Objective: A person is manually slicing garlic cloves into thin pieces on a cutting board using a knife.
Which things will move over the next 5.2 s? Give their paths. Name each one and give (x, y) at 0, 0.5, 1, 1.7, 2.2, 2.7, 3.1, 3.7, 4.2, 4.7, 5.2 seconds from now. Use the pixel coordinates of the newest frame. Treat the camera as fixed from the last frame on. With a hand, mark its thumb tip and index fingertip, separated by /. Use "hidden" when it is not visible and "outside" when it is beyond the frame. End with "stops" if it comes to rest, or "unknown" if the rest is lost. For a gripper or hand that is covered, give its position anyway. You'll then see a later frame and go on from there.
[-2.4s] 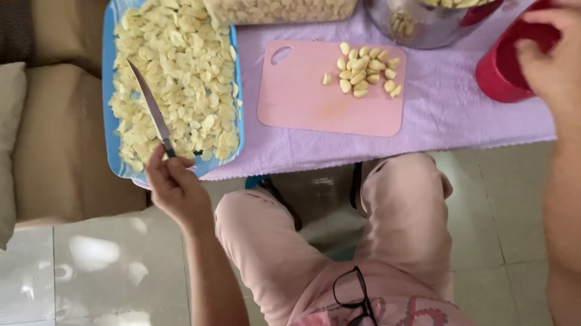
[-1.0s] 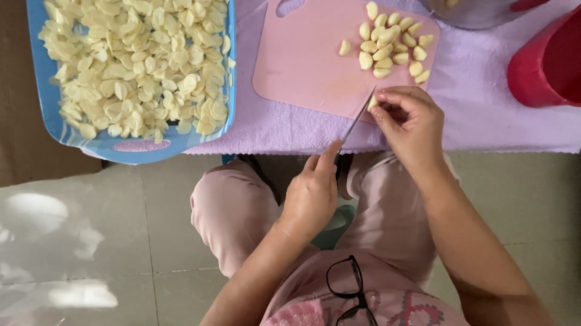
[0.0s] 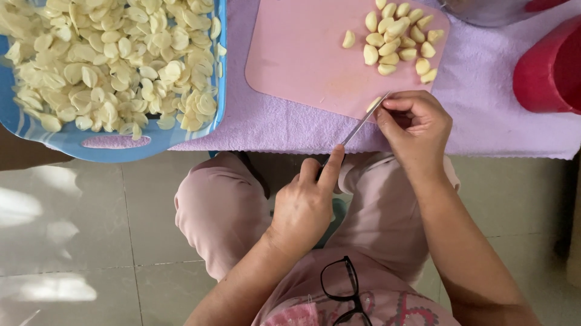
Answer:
small kitchen knife: (355, 129) (357, 126) (354, 127) (359, 128) (360, 124) (361, 117) (358, 117) (355, 130) (361, 122) (361, 116) (359, 128)
left hand: (319, 182)/(338, 150) (320, 179)/(339, 145) (315, 179)/(336, 146) (318, 181)/(341, 147) (320, 176)/(343, 144) (324, 166)/(346, 133) (319, 171)/(340, 137) (313, 180)/(337, 149) (320, 169)/(345, 140) (327, 161)/(345, 132) (317, 174)/(343, 144)

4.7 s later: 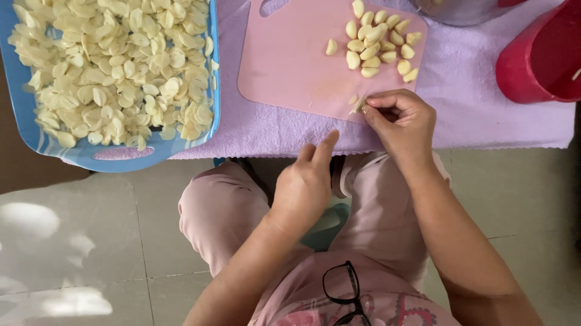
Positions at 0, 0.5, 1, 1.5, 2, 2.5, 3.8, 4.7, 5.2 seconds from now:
small kitchen knife: (348, 118) (346, 130) (350, 122) (350, 119) (346, 126) (343, 133) (343, 130) (346, 124) (342, 130)
left hand: (318, 162)/(333, 134) (310, 176)/(332, 146) (314, 171)/(335, 140) (318, 166)/(338, 134) (311, 177)/(331, 145) (305, 184)/(327, 152) (310, 176)/(329, 147) (313, 171)/(332, 141) (315, 173)/(324, 151)

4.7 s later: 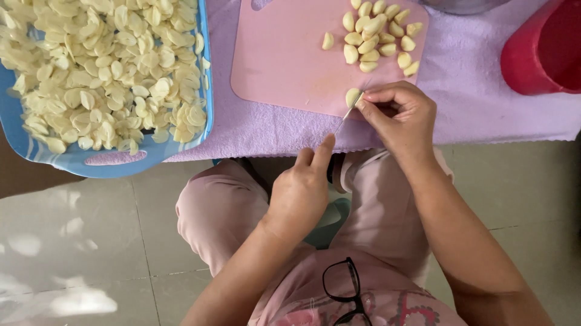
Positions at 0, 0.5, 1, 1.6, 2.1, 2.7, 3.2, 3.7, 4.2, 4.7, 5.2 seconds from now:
small kitchen knife: (344, 119) (340, 126) (342, 122) (348, 113) (341, 123) (341, 123) (348, 113) (335, 123) (337, 131) (342, 123) (338, 127)
left hand: (311, 168)/(330, 137) (313, 170)/(322, 147) (316, 167)/(325, 143) (321, 159)/(338, 126) (318, 167)/(325, 143) (317, 166)/(325, 143) (324, 156)/(335, 129) (315, 166)/(323, 142) (315, 175)/(322, 152) (318, 166)/(326, 145) (312, 169)/(324, 146)

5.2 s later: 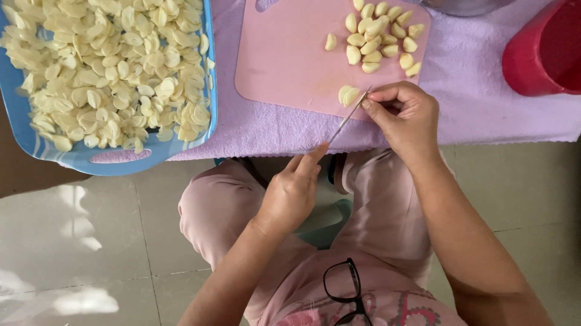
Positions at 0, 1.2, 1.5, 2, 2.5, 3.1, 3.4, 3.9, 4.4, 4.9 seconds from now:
small kitchen knife: (340, 127) (344, 125) (345, 123) (342, 132) (346, 126) (351, 117) (349, 119) (344, 123) (327, 114) (328, 118)
left hand: (314, 168)/(326, 146) (312, 179)/(328, 144) (317, 173)/(331, 142) (320, 178)/(327, 153) (323, 172)/(330, 148) (324, 167)/(338, 132) (320, 172)/(334, 138) (326, 158)/(333, 136) (307, 156)/(313, 133) (308, 159)/(314, 136)

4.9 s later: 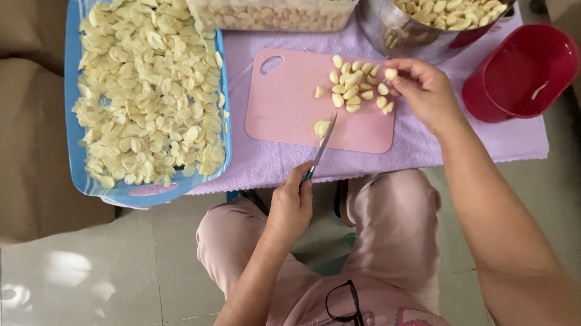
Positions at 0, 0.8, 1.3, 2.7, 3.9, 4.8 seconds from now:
small kitchen knife: (321, 149) (333, 151) (335, 153) (334, 151) stops
peeled garlic clove: (390, 74) (350, 131) stops
left hand: (306, 184)/(311, 164) (320, 188)/(323, 168) (316, 193)/(323, 170) (309, 195)/(323, 168) (310, 194)/(324, 169) (314, 195)/(327, 166)
right hand: (391, 81)/(385, 66) (346, 137)/(350, 127) (350, 136)/(352, 131) stops

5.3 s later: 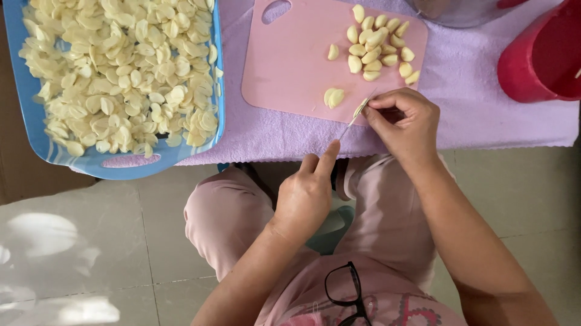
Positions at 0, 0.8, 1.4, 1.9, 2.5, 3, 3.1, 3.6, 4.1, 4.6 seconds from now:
small kitchen knife: (350, 125) (350, 121) (347, 124) (350, 117) (350, 122) (352, 121) (353, 119) (350, 121) (341, 119) (332, 125)
left hand: (316, 172)/(334, 144) (316, 168)/(335, 140) (312, 170)/(333, 142) (321, 162)/(338, 131) (317, 169)/(336, 139) (318, 168)/(338, 137) (318, 166)/(339, 135) (315, 173)/(336, 139) (305, 170)/(326, 136) (298, 172)/(317, 143)

